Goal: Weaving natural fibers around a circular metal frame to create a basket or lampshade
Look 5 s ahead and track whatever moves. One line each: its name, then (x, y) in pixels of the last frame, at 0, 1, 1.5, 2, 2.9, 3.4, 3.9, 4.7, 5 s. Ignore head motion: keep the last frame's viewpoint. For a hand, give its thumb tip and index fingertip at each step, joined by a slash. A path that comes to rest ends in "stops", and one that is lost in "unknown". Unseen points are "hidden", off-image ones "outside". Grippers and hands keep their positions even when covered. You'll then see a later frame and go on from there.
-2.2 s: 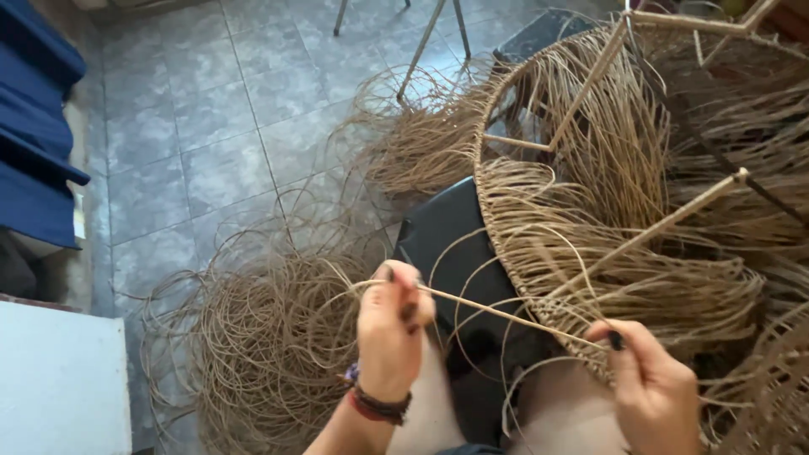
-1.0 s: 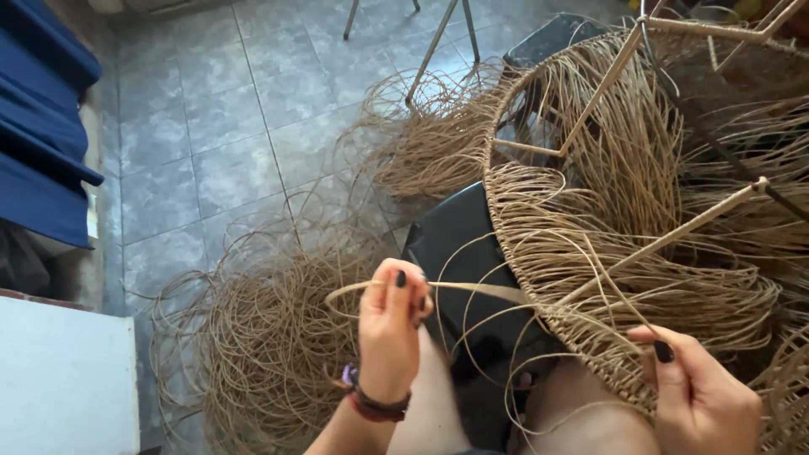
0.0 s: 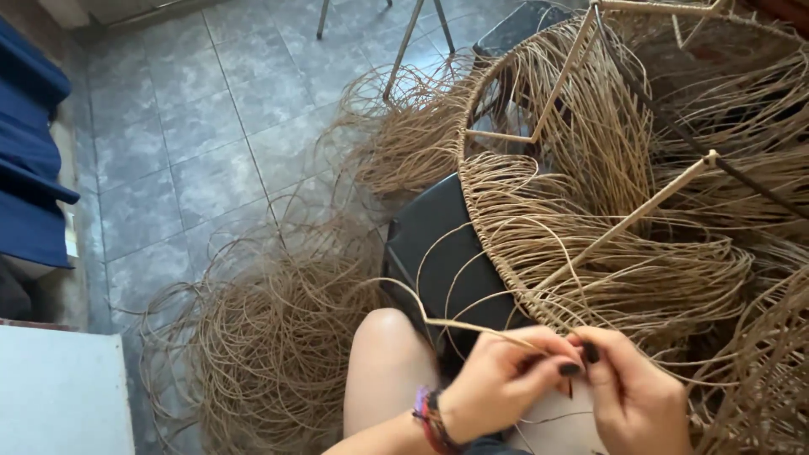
tan fiber strands: (518, 340) (567, 321) (584, 356) (683, 366) (660, 380) (665, 390) (671, 391) (695, 416) (697, 402)
left hand: (554, 349)/(567, 353) (512, 300)/(531, 311) (640, 365)/(665, 375) (623, 316)/(649, 339) (640, 342)/(674, 346) (637, 349)/(674, 354) (645, 354)/(665, 352) (650, 406)/(652, 366) (585, 361)/(579, 374)
right hand: (606, 356)/(584, 335) (669, 368)/(648, 351) (685, 398)/(656, 370) (764, 421)/(732, 400) (693, 417)/(667, 402) (703, 425)/(674, 429) (703, 421)/(675, 425) (752, 449)/(731, 440) outside

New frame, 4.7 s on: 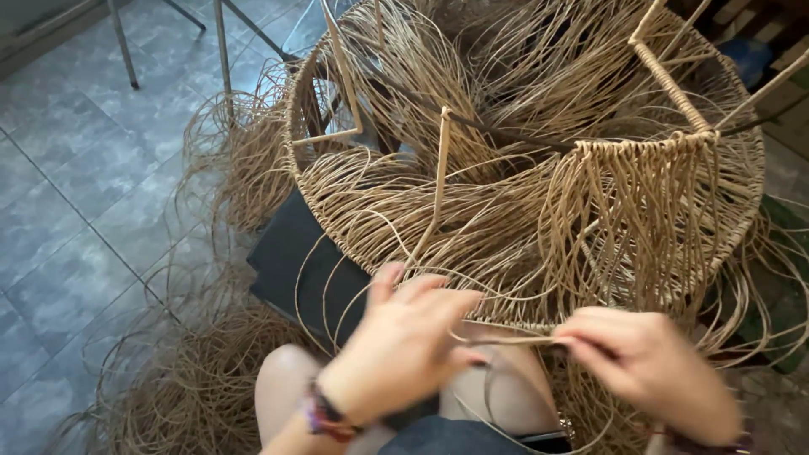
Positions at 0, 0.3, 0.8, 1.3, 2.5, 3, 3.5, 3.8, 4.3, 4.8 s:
tan fiber strands: (518, 340) (520, 325) (526, 314) (523, 287) (527, 316) (525, 301) (518, 311) (504, 283) (506, 278) (492, 258)
left hand: (476, 351)/(471, 314) (420, 334)/(419, 348) (424, 323)/(428, 338) (411, 299)/(413, 304) (511, 314)/(503, 318) (517, 319)/(513, 300) (518, 322)/(513, 274) (431, 289)/(427, 295) (485, 278)/(479, 286) (459, 241)/(458, 252)
right hand: (568, 346)/(557, 344) (620, 337)/(602, 339) (614, 331)/(600, 330) (642, 307)/(626, 307) (547, 318)/(545, 319) (543, 303)/(540, 304) (527, 314)/(519, 304) (578, 295)/(564, 290) (539, 284)/(515, 274) (529, 276)/(513, 279)

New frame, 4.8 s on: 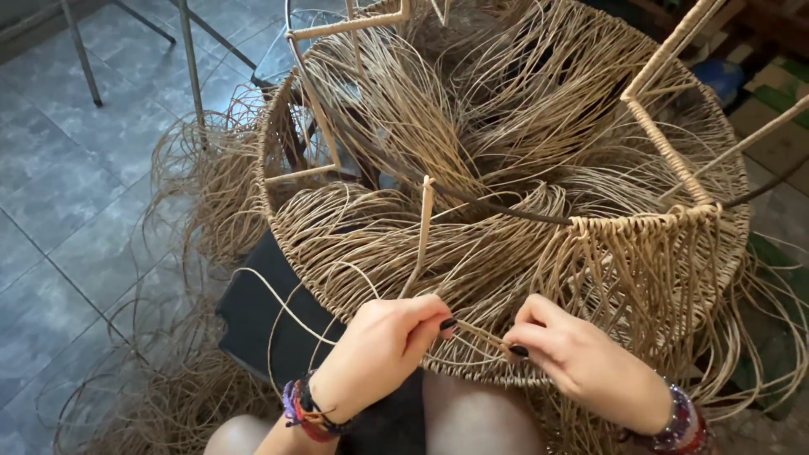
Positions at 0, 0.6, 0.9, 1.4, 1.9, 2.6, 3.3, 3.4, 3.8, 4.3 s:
tan fiber strands: (480, 334) (499, 310) (502, 303) (517, 262) (485, 200) (532, 242) (524, 251) (524, 251) (524, 258) (525, 258)
left hand: (444, 322)/(443, 332) (463, 302)/(463, 308) (467, 288)/(470, 292) (457, 245)/(476, 237) (492, 247)/(486, 203) (533, 253)/(536, 262) (510, 302)/(494, 309) (484, 305)/(482, 309) (520, 319)/(511, 328) (539, 308)/(542, 330)
right hand: (520, 350)/(503, 351) (561, 327)/(525, 317) (553, 323)/(531, 316) (603, 278)/(562, 255) (515, 215)/(513, 200) (540, 296)/(519, 290) (535, 293)/(525, 282) (539, 287)/(531, 274) (544, 283)/(533, 268) (546, 280)/(531, 272)

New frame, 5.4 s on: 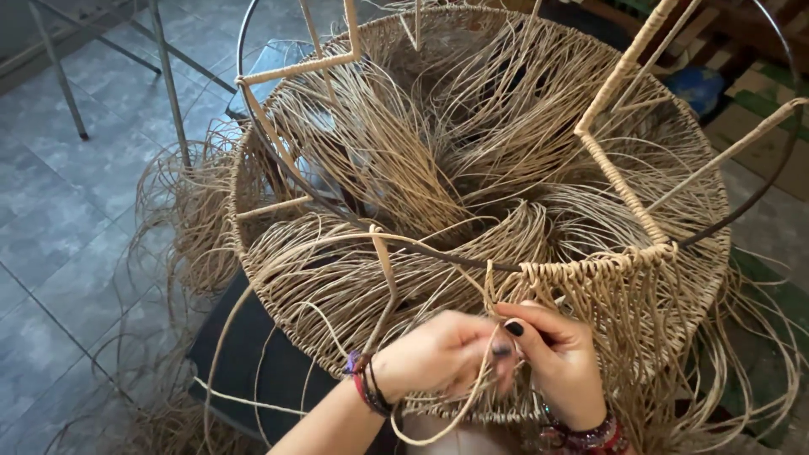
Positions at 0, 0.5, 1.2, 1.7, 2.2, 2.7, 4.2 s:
left hand: (503, 359)/(505, 386) (501, 350)/(507, 379) (509, 389)/(512, 404) (492, 380)/(499, 402) (492, 372)/(485, 398) (481, 373)/(473, 383) (458, 285)/(468, 295)
right hand: (511, 327)/(496, 311) (510, 326)/(495, 310) (510, 323)/(497, 307) (506, 325)/(495, 308) (505, 324)/(493, 309) (502, 327)/(490, 309) (490, 331)/(474, 323)

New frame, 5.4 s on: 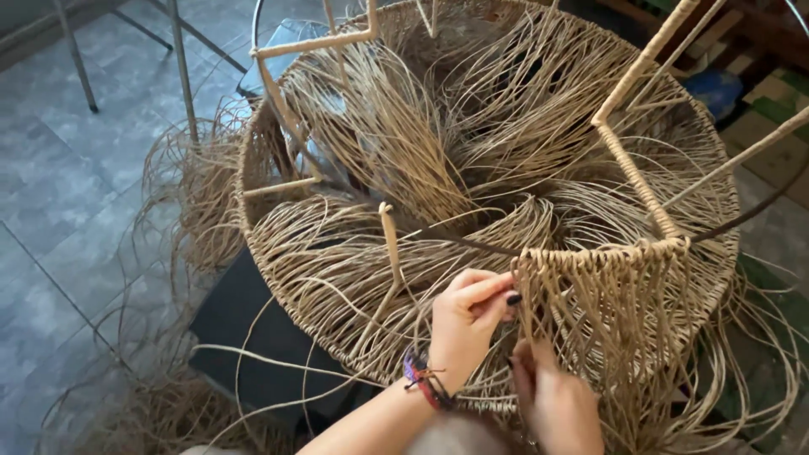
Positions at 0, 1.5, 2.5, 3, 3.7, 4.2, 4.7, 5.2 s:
left hand: (508, 295)/(514, 279) (202, 450)/(194, 445) outside outside outside outside outside outside
right hand: (515, 367)/(522, 353) outside outside outside outside/(264, 450) outside outside outside

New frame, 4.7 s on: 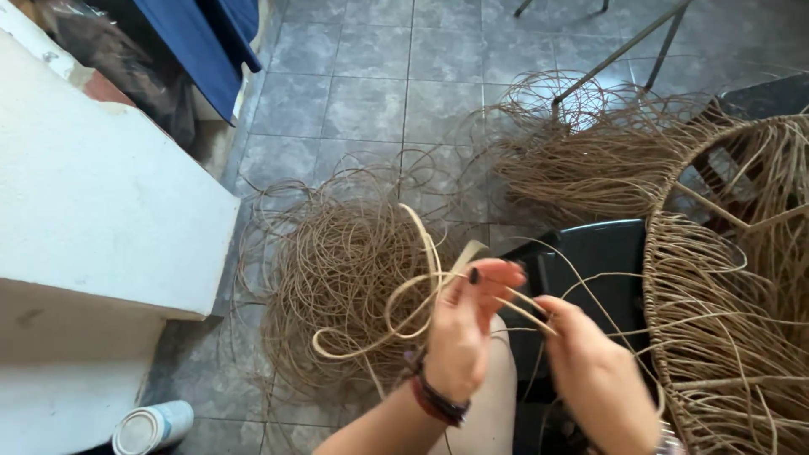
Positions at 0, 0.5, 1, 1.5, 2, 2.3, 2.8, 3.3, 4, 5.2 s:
tan fiber strands: (442, 278) (502, 295) (529, 291) (607, 355) (623, 368) (625, 366) (655, 381) (701, 429) outside outside
left hand: (470, 269)/(502, 267) (485, 268)/(509, 277) (569, 313)/(596, 330) (612, 322)/(644, 330) (603, 311)/(643, 327) (698, 386)/(732, 387) (711, 393)/(740, 401) (716, 389)/(759, 405) outside outside
right hand: (553, 342)/(544, 304) (539, 337)/(531, 299) (582, 361)/(580, 339) (645, 412)/(629, 417) (654, 411)/(634, 422) (659, 412)/(649, 382) (696, 443)/(673, 410) outside outside outside

